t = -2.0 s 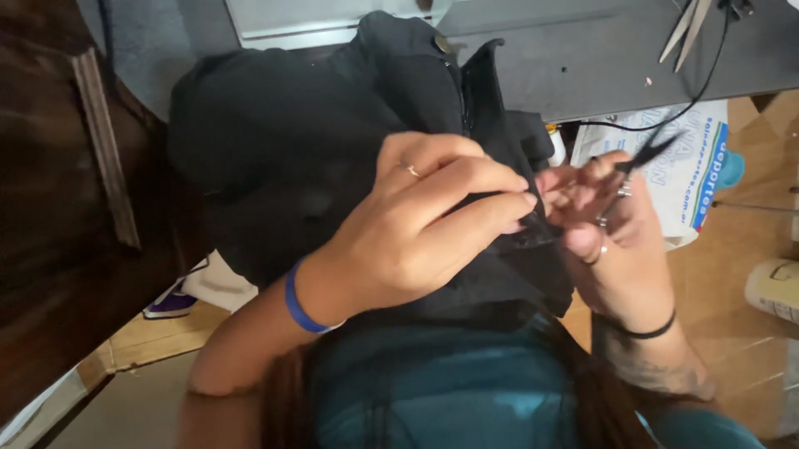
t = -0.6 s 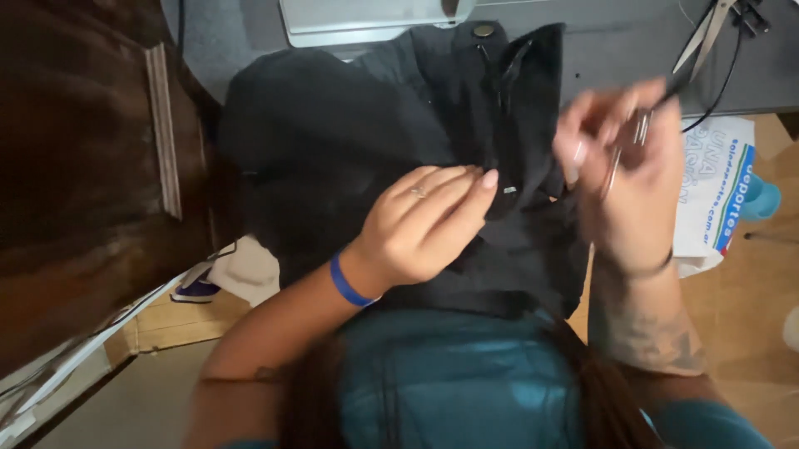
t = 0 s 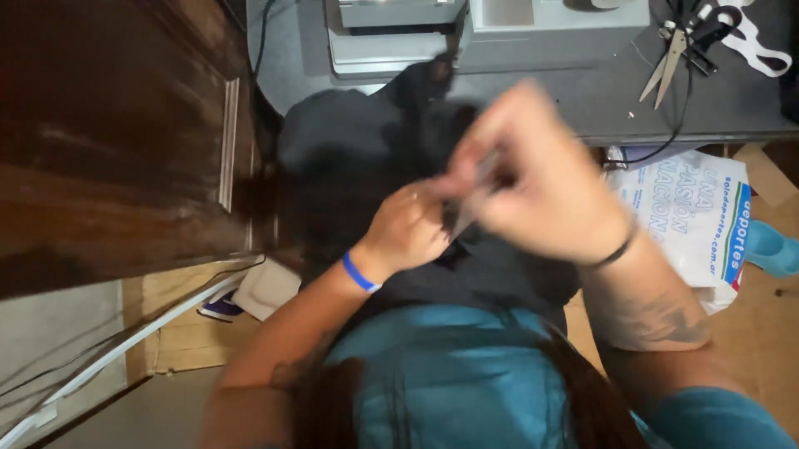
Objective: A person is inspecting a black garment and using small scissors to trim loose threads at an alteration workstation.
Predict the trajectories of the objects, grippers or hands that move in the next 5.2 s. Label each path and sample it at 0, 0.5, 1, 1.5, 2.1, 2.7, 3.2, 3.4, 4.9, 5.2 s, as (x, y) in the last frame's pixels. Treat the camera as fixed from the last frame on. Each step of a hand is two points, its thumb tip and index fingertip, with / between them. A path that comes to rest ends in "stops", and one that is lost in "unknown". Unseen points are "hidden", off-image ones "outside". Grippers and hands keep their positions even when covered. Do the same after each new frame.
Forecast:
black garment: (406, 168) (428, 208) (418, 211) (426, 199) (428, 205) (423, 209) (432, 213) stops
small silver scissors: (474, 200) (411, 322) (411, 350) (468, 344) (562, 143) (576, 190) (601, 262) (567, 303) (643, 290) (656, 303)
left hand: (448, 227)/(451, 222) (441, 234)/(447, 228) (397, 237)/(402, 232) (407, 242)/(412, 238) (404, 243)/(410, 240) (414, 230)/(420, 229) (411, 217)/(418, 217) (412, 221)/(418, 222) (404, 229)/(412, 234) (410, 230)/(418, 236)
right hand: (467, 197)/(465, 164) (422, 292)/(433, 297) (421, 315)/(446, 315) (466, 320)/(484, 315) (517, 167)/(555, 121) (531, 199)/(600, 147) (523, 210)/(603, 218) (535, 220)/(583, 257) (544, 245)/(597, 248) (569, 233)/(625, 244)

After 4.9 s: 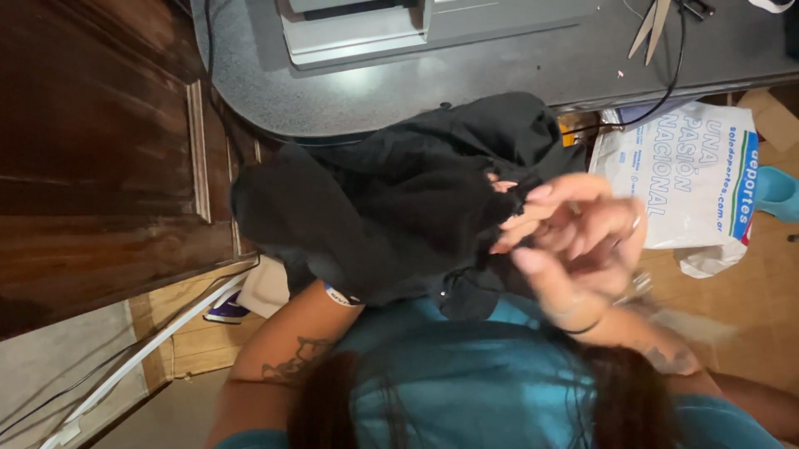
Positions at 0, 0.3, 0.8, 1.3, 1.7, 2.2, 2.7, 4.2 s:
black garment: (406, 212) (410, 208) (425, 205) (422, 201) (416, 197) (411, 204) (442, 215) (417, 195)
small silver scissors: (637, 293) (651, 309) (640, 302) (634, 297) (605, 294) (626, 198) (562, 166) (694, 213)
left hand: (390, 221)/(398, 226) (396, 221)/(405, 227) (398, 221)/(406, 228) (397, 226)/(407, 235) (422, 215)/(434, 228) (412, 238)/(428, 253) (509, 251)/(426, 202) (476, 173)/(459, 210)
right hand: (524, 246)/(582, 246) (550, 233)/(613, 243) (534, 231)/(614, 247) (546, 218)/(619, 250) (506, 220)/(564, 235) (524, 170)/(581, 160) (465, 162)/(528, 148) (759, 288)/(633, 221)

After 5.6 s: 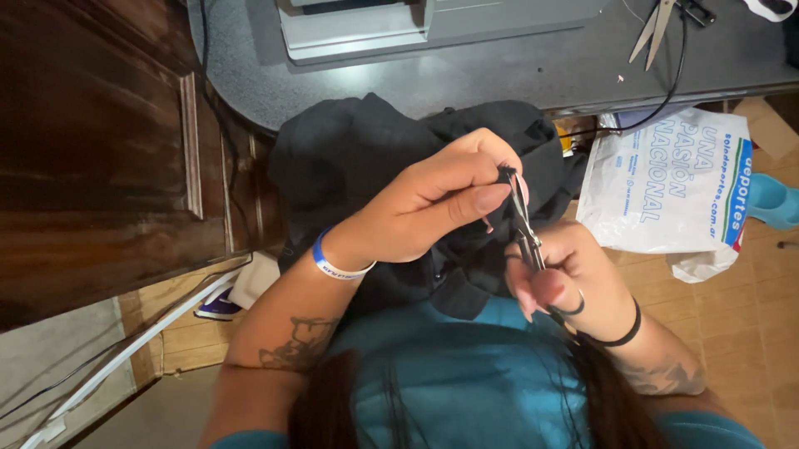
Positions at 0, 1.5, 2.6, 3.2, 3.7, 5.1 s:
black garment: (424, 193) (435, 209) (433, 205) (434, 202) stops
small silver scissors: (529, 239) (656, 163) (530, 229) (523, 216) (644, 190) (528, 240)
left hand: (494, 195)/(484, 226) (494, 179)/(495, 209) (490, 165)/(494, 202) (495, 170)/(495, 209) (501, 175)/(500, 209) (491, 163)/(489, 204)
right hand: (559, 282)/(532, 310) (534, 176)/(606, 168) (550, 264)/(542, 313) (523, 244)/(518, 286) (525, 179)/(594, 174) (547, 277)/(514, 323)

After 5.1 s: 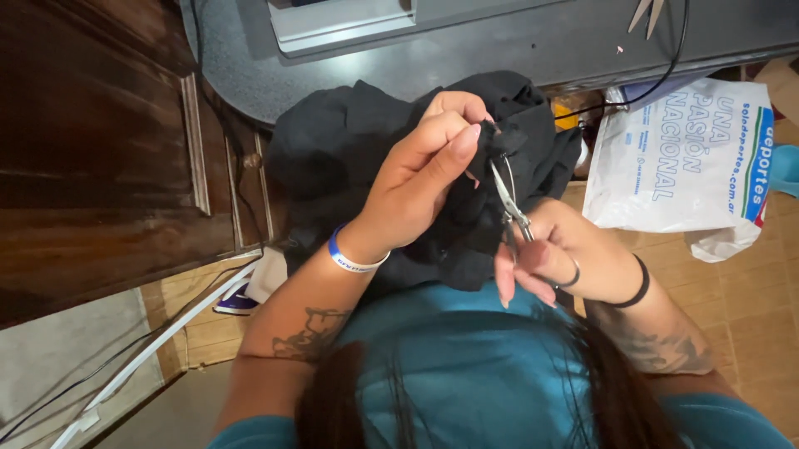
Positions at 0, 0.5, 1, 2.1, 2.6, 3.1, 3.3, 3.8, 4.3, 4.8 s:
black garment: (424, 181) (421, 177) (433, 178) (416, 189) (416, 189) (416, 189) (416, 189) (415, 189) (422, 219) (404, 219)
small silver scissors: (516, 215) (522, 196) (676, 136) (596, 5) (611, 7) stops
left hand: (467, 136)/(472, 179) (471, 140)/(471, 179) (484, 160)/(484, 190) (378, 232)/(370, 197) (367, 256)/(383, 214) (360, 220)/(396, 210) (354, 207)/(394, 194) (379, 181)/(402, 161) (379, 235)/(401, 194) (471, 66)/(462, 51)
right hand: (532, 249)/(507, 299) (549, 218)/(504, 282) (582, 152)/(584, 108) (572, 45)/(636, 1) (601, 72)/(608, 51) (445, 270)/(436, 227) (438, 262)/(427, 227) (442, 215)/(433, 195) (460, 210)/(436, 174) (484, 229)/(449, 203)

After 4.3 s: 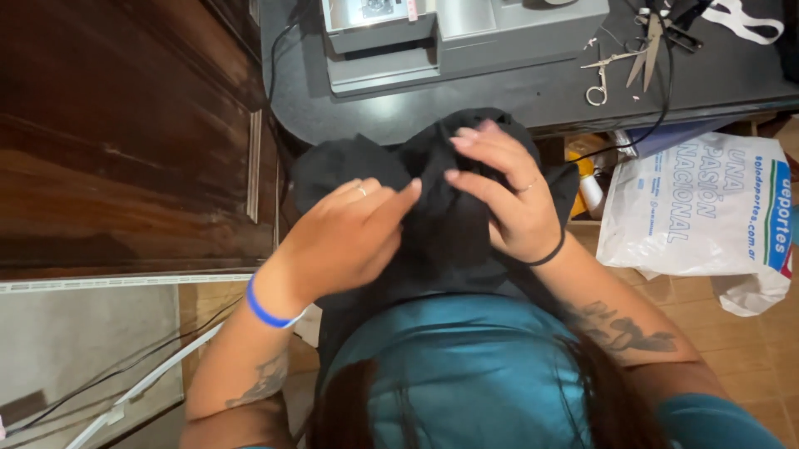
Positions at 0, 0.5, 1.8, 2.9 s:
black garment: (431, 212) (416, 209) (423, 185) (415, 154)
left hand: (396, 224)/(415, 190) (467, 91)/(462, 82) (335, 91)/(307, 88) (379, 160)/(346, 124)
right hand: (461, 204)/(444, 177) (482, 223)/(455, 205) (490, 155)/(474, 165) (498, 175)/(504, 131)

